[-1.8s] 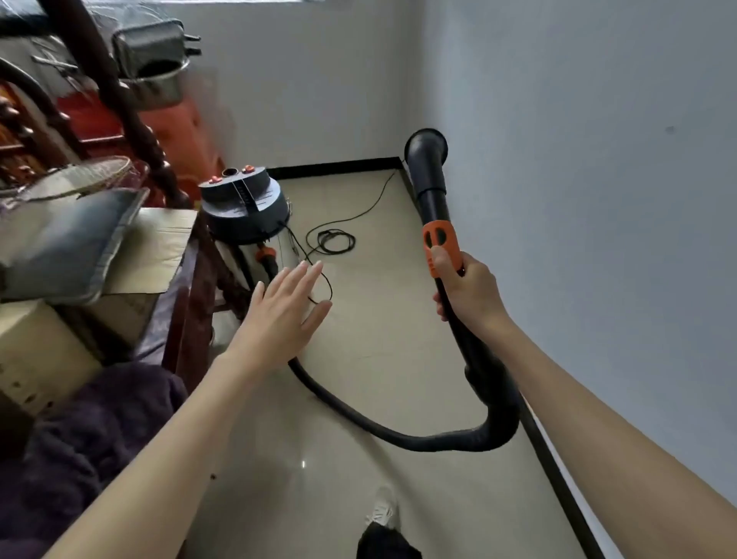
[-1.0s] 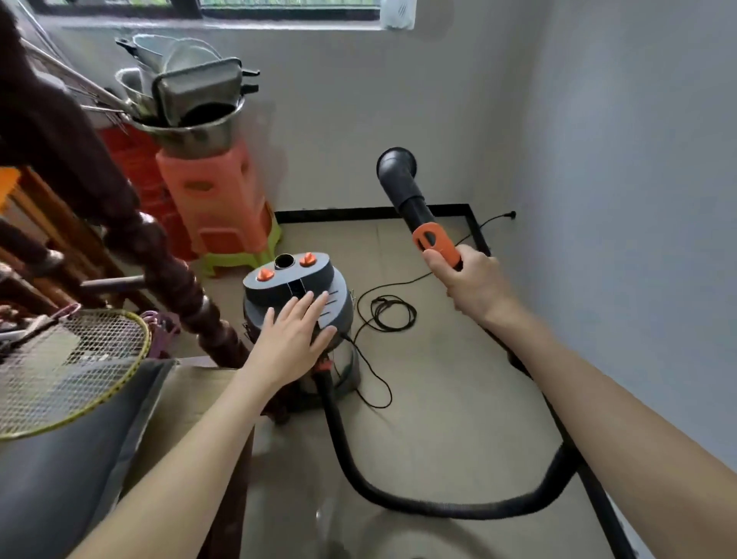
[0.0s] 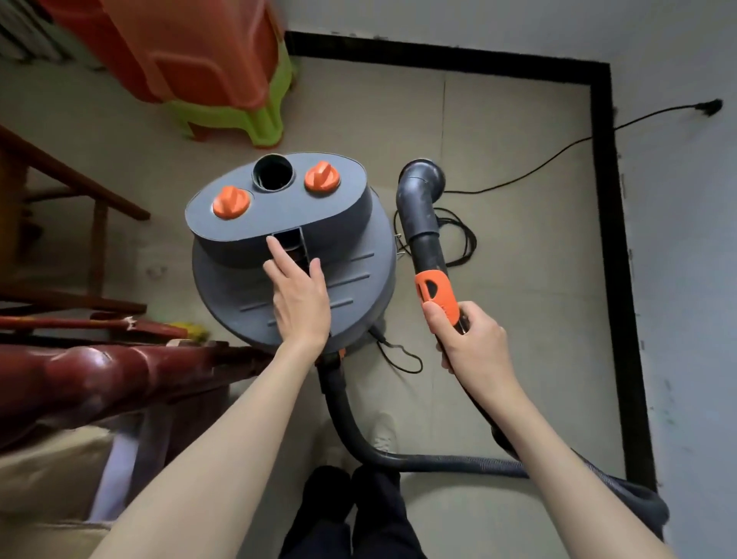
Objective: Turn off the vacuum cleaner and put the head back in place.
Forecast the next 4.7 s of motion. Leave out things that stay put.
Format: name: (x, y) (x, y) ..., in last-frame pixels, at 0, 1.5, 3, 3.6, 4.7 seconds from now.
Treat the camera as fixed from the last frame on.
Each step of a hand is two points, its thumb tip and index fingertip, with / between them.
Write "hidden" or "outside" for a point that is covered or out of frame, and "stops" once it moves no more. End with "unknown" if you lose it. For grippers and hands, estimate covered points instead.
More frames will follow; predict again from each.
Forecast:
grey vacuum cleaner canister: (294, 251) (350, 439) outside outside hidden
black and orange vacuum hose wand with brush head: (436, 295) outside hidden hidden hidden
left hand: (313, 258)/(268, 237) (378, 492)/(329, 460) outside unknown
right hand: (425, 301)/(440, 329) outside unknown

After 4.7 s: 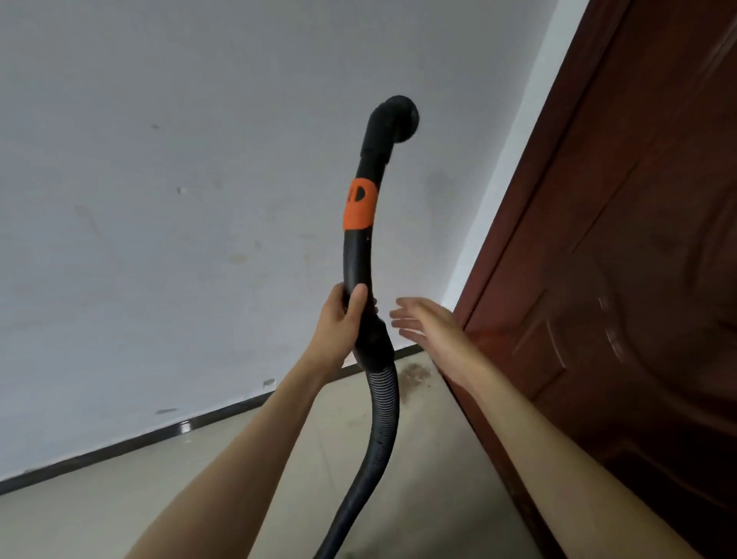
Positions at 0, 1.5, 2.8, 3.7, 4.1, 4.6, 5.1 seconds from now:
black and orange vacuum hose wand with brush head: (360, 207) (350, 377) (361, 459) (361, 465) (388, 443) (373, 472) (395, 459)
left hand: (363, 285)/(367, 297) (365, 394)/(370, 400) (366, 456)/(368, 460) (366, 458)/(368, 463) (394, 437)/(396, 444) (377, 464)/(381, 470) (400, 451)/(403, 457)
right hand: (403, 304)/(391, 306) (400, 430)/(396, 422) (386, 477)/(400, 477) (387, 481)/(400, 485) (406, 462)/(420, 473) (399, 487)/(413, 490) (418, 476)/(434, 489)

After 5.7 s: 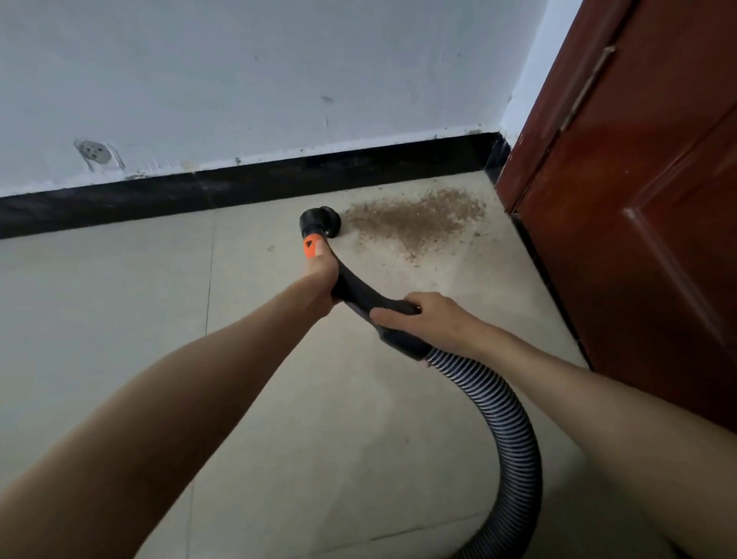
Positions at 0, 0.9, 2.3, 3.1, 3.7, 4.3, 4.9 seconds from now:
black and orange vacuum hose wand with brush head: (313, 246) (322, 236) (474, 207) (385, 206) (306, 251) (331, 227) (380, 218)
left hand: (323, 233)/(337, 258) (337, 244)/(342, 265) (480, 219)/(463, 239) (387, 212)/(389, 238) (313, 251)/(324, 275) (340, 226)/(345, 254) (385, 219)/(389, 244)
right hand: (367, 312)/(396, 328) (381, 309)/(409, 313) (497, 294)/(515, 314) (432, 292)/(449, 306) (358, 327)/(394, 349) (364, 298)/(398, 333) (413, 292)/(442, 328)

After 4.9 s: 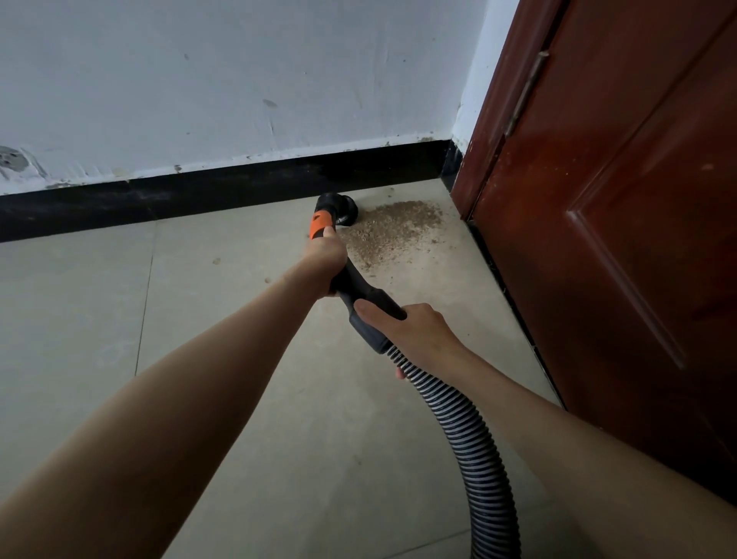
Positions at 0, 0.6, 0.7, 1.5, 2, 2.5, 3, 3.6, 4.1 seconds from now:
black and orange vacuum hose wand with brush head: (321, 224) (370, 213) (377, 212) (391, 204) (419, 209) (436, 206) (441, 218) (419, 210) (416, 204)
left hand: (331, 226)/(337, 252) (376, 218)/(376, 245) (383, 216)/(380, 243) (394, 209)/(377, 235) (422, 215)/(405, 238) (437, 208)/(434, 233) (443, 222)/(444, 250) (424, 215)/(417, 240) (420, 211)/(410, 234)
right hand: (355, 302)/(388, 339) (402, 290)/(427, 327) (409, 288)/(431, 325) (419, 283)/(436, 318) (447, 292)/(460, 328) (452, 286)/(464, 323) (458, 304)/(466, 344) (437, 299)/(448, 339) (433, 294)/(440, 335)

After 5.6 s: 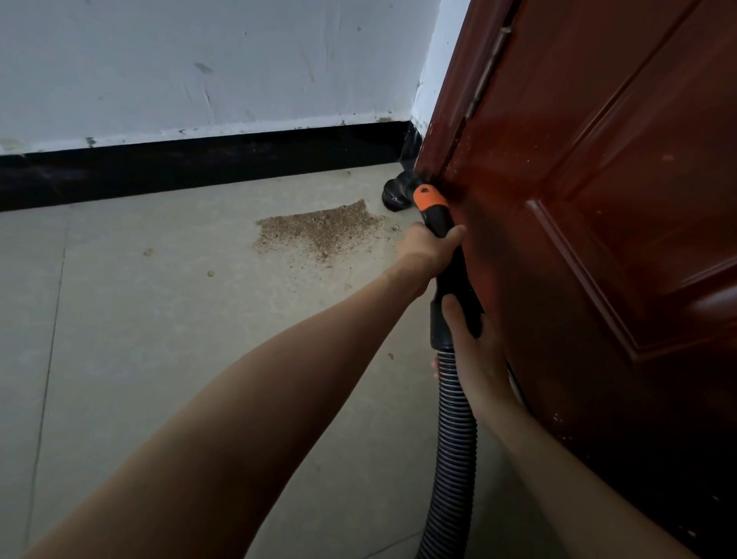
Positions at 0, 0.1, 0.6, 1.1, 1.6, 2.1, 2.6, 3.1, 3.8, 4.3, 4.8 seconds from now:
black and orange vacuum hose wand with brush head: (430, 198) (433, 198) (412, 200) (370, 197) (342, 198) (299, 196) (223, 205) (144, 274) (201, 266) (233, 246) (266, 248)
left hand: (462, 226)/(444, 238) (464, 222)/(448, 238) (450, 220)/(442, 240) (414, 212)/(408, 233) (388, 210)/(385, 232) (346, 203)/(349, 227) (259, 206)/(268, 225) (165, 261)/(212, 299) (222, 247)/(247, 295) (260, 234)/(267, 280) (285, 233)/(293, 278)
right hand: (439, 293)/(435, 317) (447, 294)/(440, 319) (449, 293)/(427, 327) (414, 286)/(403, 332) (392, 282)/(385, 327) (350, 276)/(353, 323) (275, 297)/(312, 313) (183, 398)/(235, 404) (226, 382)/(278, 400) (263, 349)/(309, 381) (296, 353)/(340, 382)

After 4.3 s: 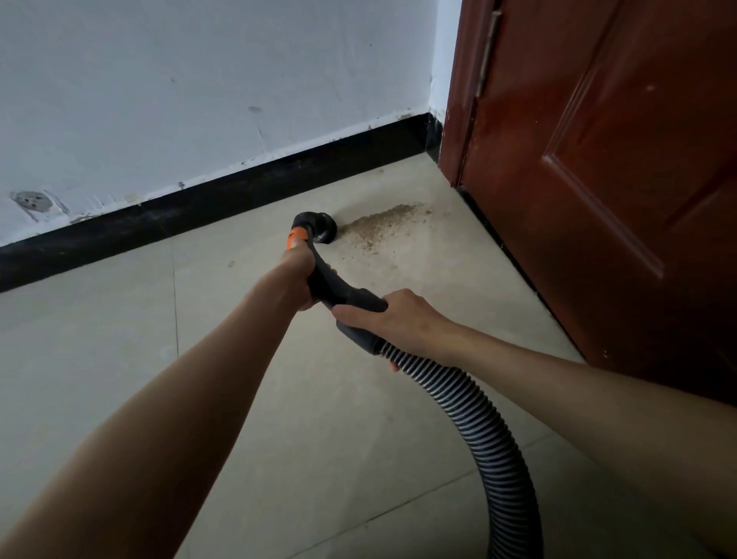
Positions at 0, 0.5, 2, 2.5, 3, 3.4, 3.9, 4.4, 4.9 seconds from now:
black and orange vacuum hose wand with brush head: (298, 237) (322, 235) (393, 208) (414, 200) (436, 205) (438, 202) (477, 214) (489, 218) (463, 214)
left hand: (316, 227)/(326, 266) (334, 223)/(346, 262) (399, 200)/(402, 238) (420, 194)/(418, 231) (437, 203)/(435, 236) (439, 202)/(434, 232) (494, 227)/(511, 252) (519, 232)/(510, 250) (497, 225)/(487, 243)
right hand: (332, 307)/(370, 332) (357, 307)/(394, 331) (419, 284)/(443, 312) (428, 275)/(446, 310) (446, 291)/(463, 319) (446, 289)/(460, 316) (523, 303)/(492, 340) (515, 314)/(514, 339) (493, 310)/(491, 341)

